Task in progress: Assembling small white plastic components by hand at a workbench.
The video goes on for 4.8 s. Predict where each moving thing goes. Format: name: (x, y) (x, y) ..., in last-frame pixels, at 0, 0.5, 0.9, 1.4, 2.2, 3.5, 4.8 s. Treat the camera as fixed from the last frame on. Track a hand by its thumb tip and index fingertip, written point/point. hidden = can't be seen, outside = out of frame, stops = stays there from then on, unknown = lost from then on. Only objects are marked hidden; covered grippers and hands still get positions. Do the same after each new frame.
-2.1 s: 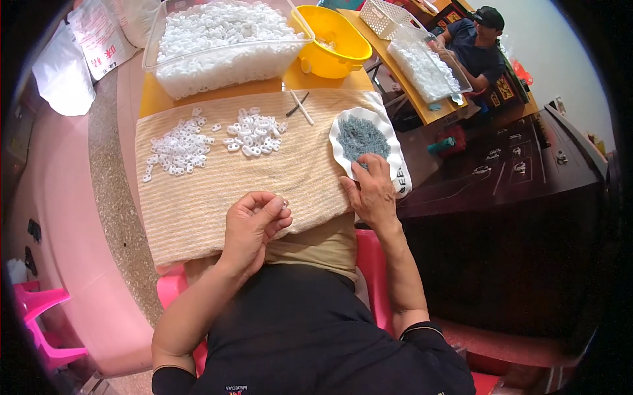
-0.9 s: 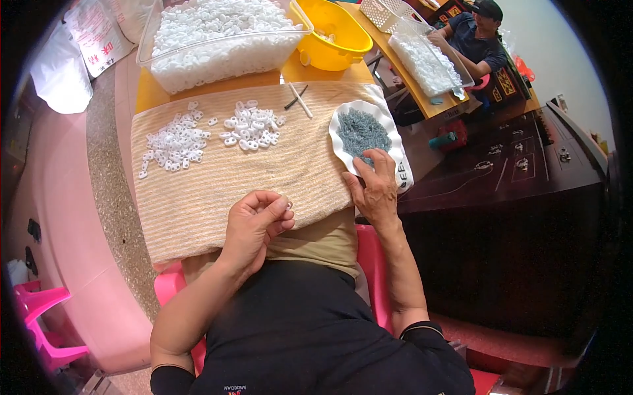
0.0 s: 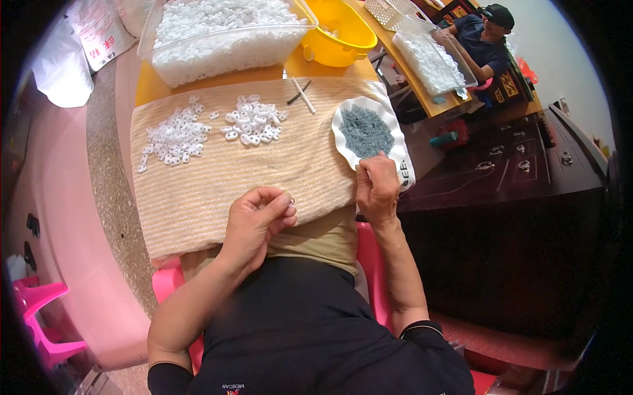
small white plastic insert: (292, 200) (293, 201) (295, 200) (304, 206) hidden hidden hidden
small gray spring: hidden (378, 170) (379, 169) (313, 193) hidden hidden hidden
left hand: (284, 196)/(284, 198) (285, 196)/(285, 196) (288, 199)/(289, 196) (298, 207)/(302, 201) (300, 207)/(302, 206) (302, 210)/(303, 212) (302, 212)/(305, 216)
right hand: (361, 167)/(363, 164) (371, 161)/(371, 158) (369, 161)/(372, 160) (322, 190)/(317, 191) (307, 202)/(305, 203) (309, 206)/(308, 207) (312, 210)/(313, 209)

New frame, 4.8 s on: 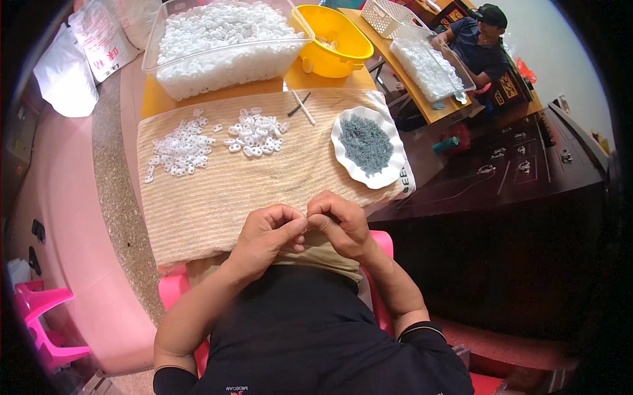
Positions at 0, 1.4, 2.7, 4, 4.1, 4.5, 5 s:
left hand: (303, 221)/(306, 224) (295, 213)/(298, 215) (292, 210)/(292, 210) (292, 212)/(294, 208) (292, 213)/(294, 208) (293, 216)/(295, 209) (296, 216)/(299, 210)
right hand: (313, 219)/(314, 218) (303, 214)/(301, 216) (306, 208)/(303, 207) (303, 209)/(300, 209) stops

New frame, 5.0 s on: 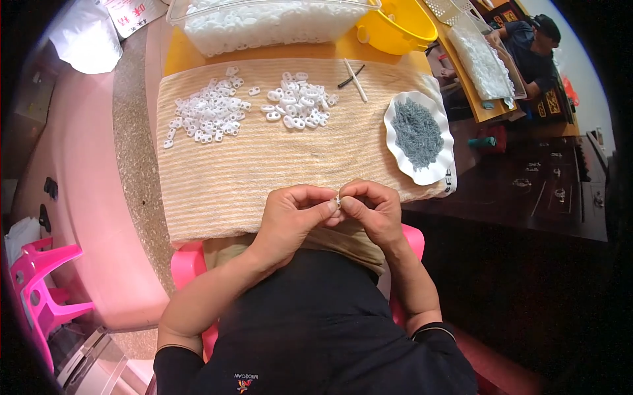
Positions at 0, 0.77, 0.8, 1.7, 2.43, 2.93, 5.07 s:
small white plastic insert: (337, 200) (337, 201) (337, 201) (335, 195) (318, 177) (319, 177) (312, 172)
white oval two-hole plastic shell: hidden hidden hidden hidden (304, 126) (286, 124) (328, 160)
left hand: (335, 204)/(339, 197) (335, 204)/(337, 198) (335, 204)/(337, 197) (330, 195)/(332, 187) (311, 178)/(315, 171) (311, 178)/(316, 172) (306, 174)/(306, 167)
right hand: (345, 200)/(339, 198) (344, 201)/(340, 202) (343, 201)/(339, 202) (352, 187)/(346, 191) (307, 130)/(309, 123) (291, 131)/(299, 126) (335, 169)/(328, 152)

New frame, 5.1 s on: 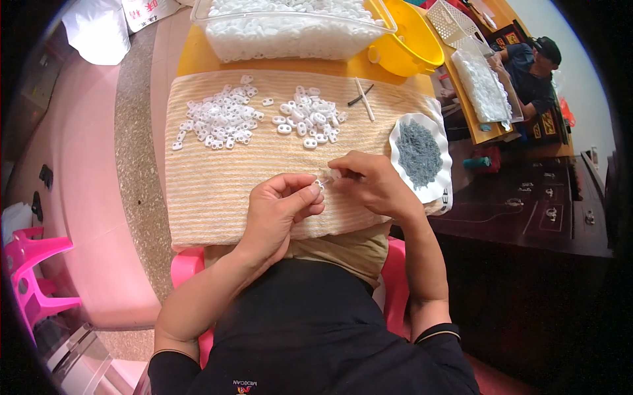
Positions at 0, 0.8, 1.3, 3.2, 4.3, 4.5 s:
white oval two-hole plastic shell: (334, 175) (340, 180) (338, 181) (336, 186) (330, 191) (330, 192)
right hand: (341, 184)/(334, 168) (342, 188)/(336, 170) (342, 183)/(333, 173) (339, 195)/(332, 177) (335, 200)/(326, 181) (335, 200)/(325, 181)

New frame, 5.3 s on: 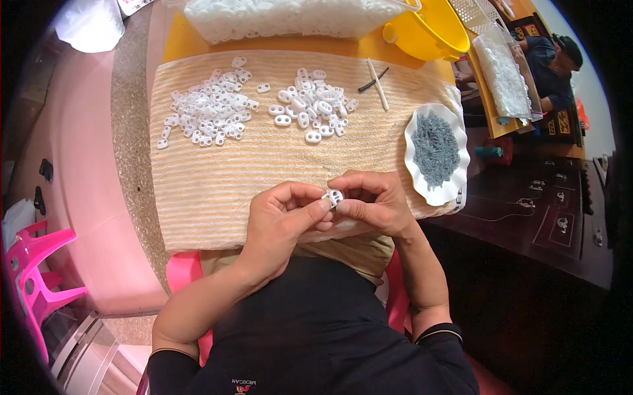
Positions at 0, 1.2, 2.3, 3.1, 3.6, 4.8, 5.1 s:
small white plastic insert: (327, 198) (330, 205) (334, 209) (334, 211) hidden hidden hidden
white oval two-hole plastic shell: (335, 197) (337, 202) (340, 208) (338, 210) (398, 144) hidden hidden
left hand: (325, 200)/(326, 195) (325, 211)/(326, 204) (331, 214)/(323, 210) (331, 212)/(323, 209) (330, 206)/(329, 208) outside outside
right hand: (339, 207)/(329, 185) (344, 213)/(330, 191) (345, 219)/(331, 197) (341, 227)/(330, 203) (400, 145)/(399, 136) (405, 176)/(404, 165) (432, 203)/(433, 193)

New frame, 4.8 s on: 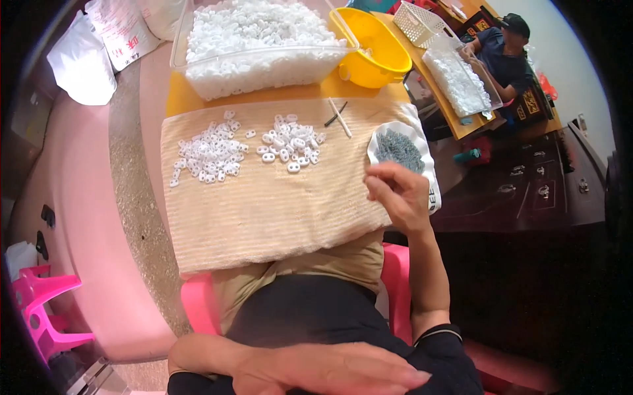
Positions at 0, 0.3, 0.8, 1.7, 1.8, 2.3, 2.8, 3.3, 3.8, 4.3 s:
small white plastic insert: hidden hidden hidden (313, 157) (309, 156) (313, 175) (308, 227) stops
left hand: outside/(403, 387) outside (362, 351)/(352, 347) (311, 235)/(308, 243) (308, 232)/(306, 240) (299, 222)/(297, 216) (301, 229)/(301, 226) stops
right hand: (370, 182)/(367, 173) (398, 198)/(397, 190) (406, 203)/(403, 195) (315, 161)/(316, 150) (309, 159)/(314, 151) (318, 179)/(319, 180) (324, 234)/(320, 226) (400, 204)/(407, 193) (396, 203)/(402, 195) (394, 202)/(401, 190)

